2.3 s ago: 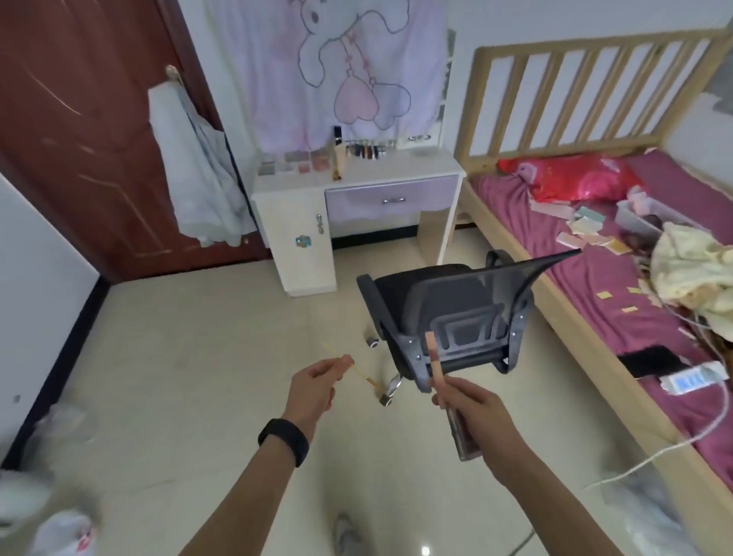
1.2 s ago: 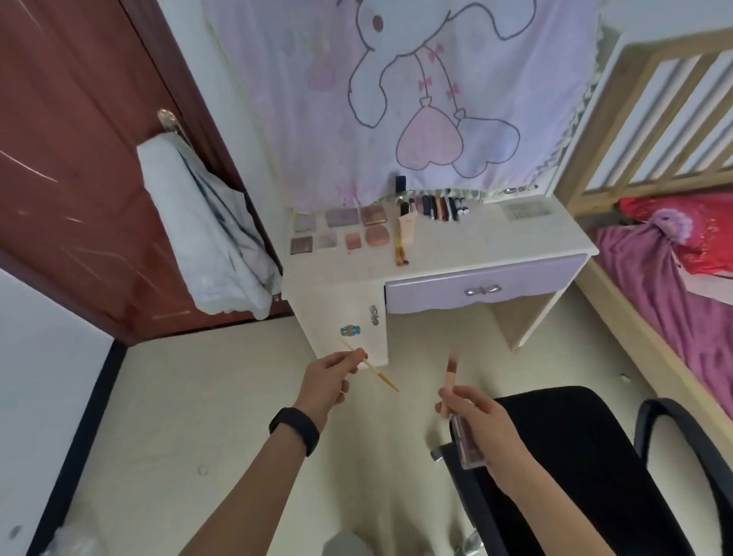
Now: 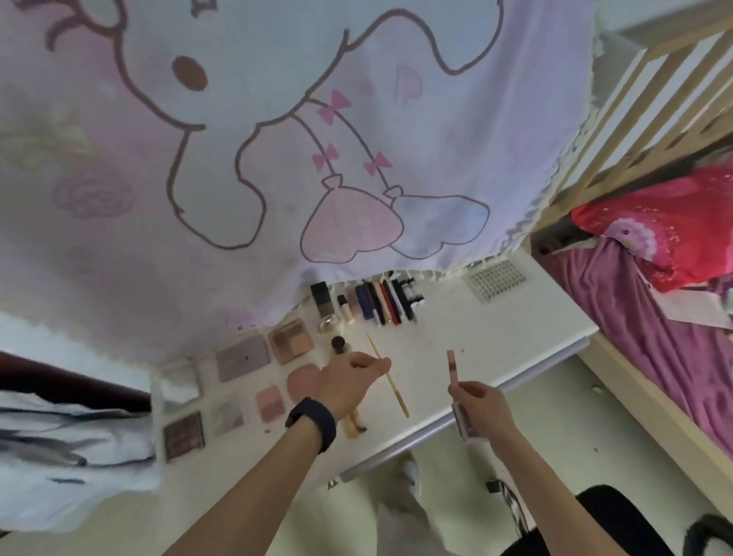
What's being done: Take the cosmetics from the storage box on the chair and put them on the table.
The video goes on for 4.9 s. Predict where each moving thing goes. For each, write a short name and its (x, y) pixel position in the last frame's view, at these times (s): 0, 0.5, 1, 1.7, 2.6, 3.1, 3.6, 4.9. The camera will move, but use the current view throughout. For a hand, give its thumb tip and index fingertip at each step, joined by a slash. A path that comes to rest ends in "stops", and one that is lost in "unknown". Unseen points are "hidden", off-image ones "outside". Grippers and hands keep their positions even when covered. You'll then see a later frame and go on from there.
pink eyeshadow palette in clear case: (465, 422) (442, 314) (453, 352) (392, 470) (332, 450) (320, 455) (239, 456) (241, 439)
small clear square makeup case: hidden hidden hidden hidden (261, 456) (267, 460) (185, 473) (177, 487)
thin yellow makeup brush: (388, 376) (387, 332) (393, 338) (355, 420) (328, 403) stops
pink lip gloss tube: (452, 371) (426, 289) stops
left hand: (388, 353)/(383, 363) (387, 306)/(383, 316) (390, 312)/(387, 324) (280, 381)/(291, 400) (279, 444)/(279, 433) (276, 463)/(277, 443) (191, 473)/(185, 466) (267, 458)/(267, 430)
right hand: (451, 388)/(450, 390) (430, 287)/(431, 289) (428, 320)/(421, 329) (372, 440)/(369, 446) (341, 429)/(330, 429) (320, 452)/(331, 438) (248, 447)/(257, 437) (361, 476)/(357, 462)

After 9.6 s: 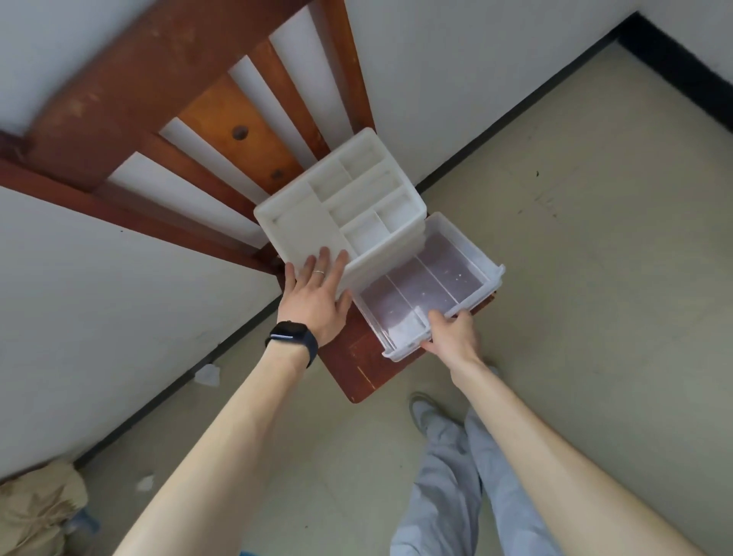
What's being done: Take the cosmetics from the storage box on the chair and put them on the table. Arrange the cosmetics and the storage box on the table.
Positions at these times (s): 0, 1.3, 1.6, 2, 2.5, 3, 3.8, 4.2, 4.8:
clear plastic drawer: (426, 287) (379, 268) (378, 271) (378, 271) hidden hidden hidden hidden hidden
left hand: (348, 285)/(342, 248) (323, 301)/(343, 245) (328, 305)/(343, 248) (308, 372)/(286, 321) outside unknown
right hand: (432, 314)/(440, 317) (382, 277)/(395, 253) (396, 282)/(388, 255) (373, 327)/(345, 332) unknown

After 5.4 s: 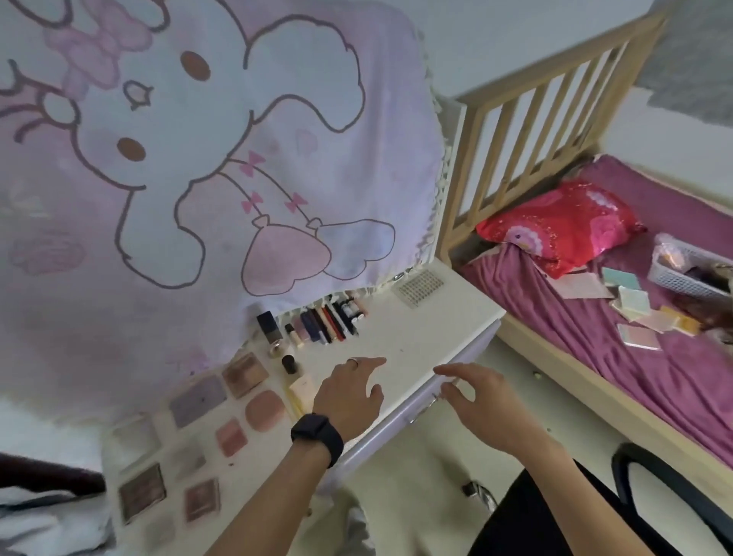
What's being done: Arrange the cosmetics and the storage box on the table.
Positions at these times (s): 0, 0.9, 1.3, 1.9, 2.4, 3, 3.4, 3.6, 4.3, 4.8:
clear false eyelash box: (418, 287) (418, 287) (418, 287) (426, 289) (450, 302) (435, 308) (436, 306) (442, 307) (458, 304) (454, 317)
left hand: (376, 380)/(383, 352) (427, 294)/(422, 281) (425, 291)/(405, 280) (432, 303)/(409, 287) (453, 309)/(436, 305) (428, 316)/(407, 306) (425, 315)/(418, 308) (440, 320)/(435, 314) (469, 308)/(456, 296) (462, 316)/(429, 300)
right hand: (444, 387)/(432, 371) (458, 275)/(449, 273) (437, 281)/(432, 267) (435, 291)/(432, 275) (466, 302)/(458, 280) (454, 306)/(452, 287) (454, 300)/(454, 286) (458, 292)/(458, 286) (463, 306)/(447, 293) (470, 320)/(443, 310)

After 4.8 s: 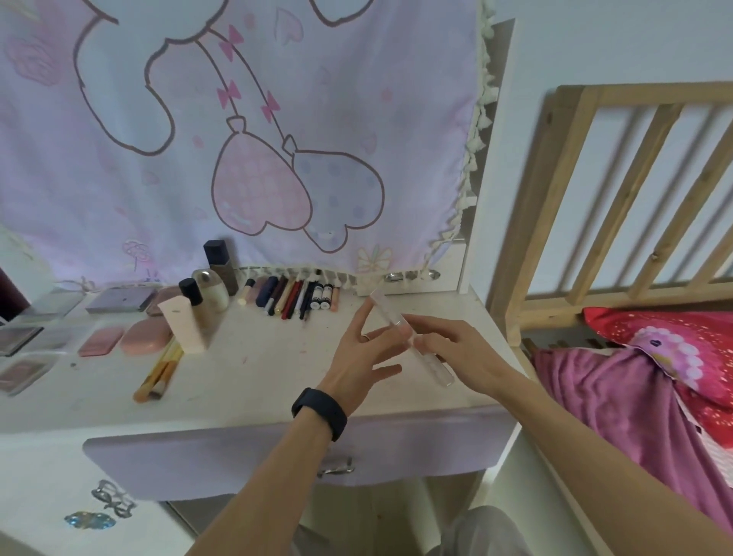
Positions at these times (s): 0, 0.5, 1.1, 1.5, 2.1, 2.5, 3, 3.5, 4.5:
clear false eyelash box: (410, 338) (387, 326) (401, 322) (390, 337) (419, 359) (422, 350) (437, 324) stops
left hand: (412, 329)/(384, 294) (401, 339)/(374, 301) (415, 339)/(390, 277) (393, 343)/(367, 309) (414, 374)/(378, 331) (419, 367)/(384, 331) (439, 338)/(405, 324) (426, 338)/(409, 316) (375, 342)/(376, 325)
right hand: (416, 336)/(395, 316) (402, 334)/(384, 326) (416, 346)/(399, 318) (436, 316)/(430, 327) (465, 288)/(461, 298) (459, 314)/(458, 291) (466, 332)/(477, 308) (478, 339)/(480, 326) (456, 370)/(458, 352)

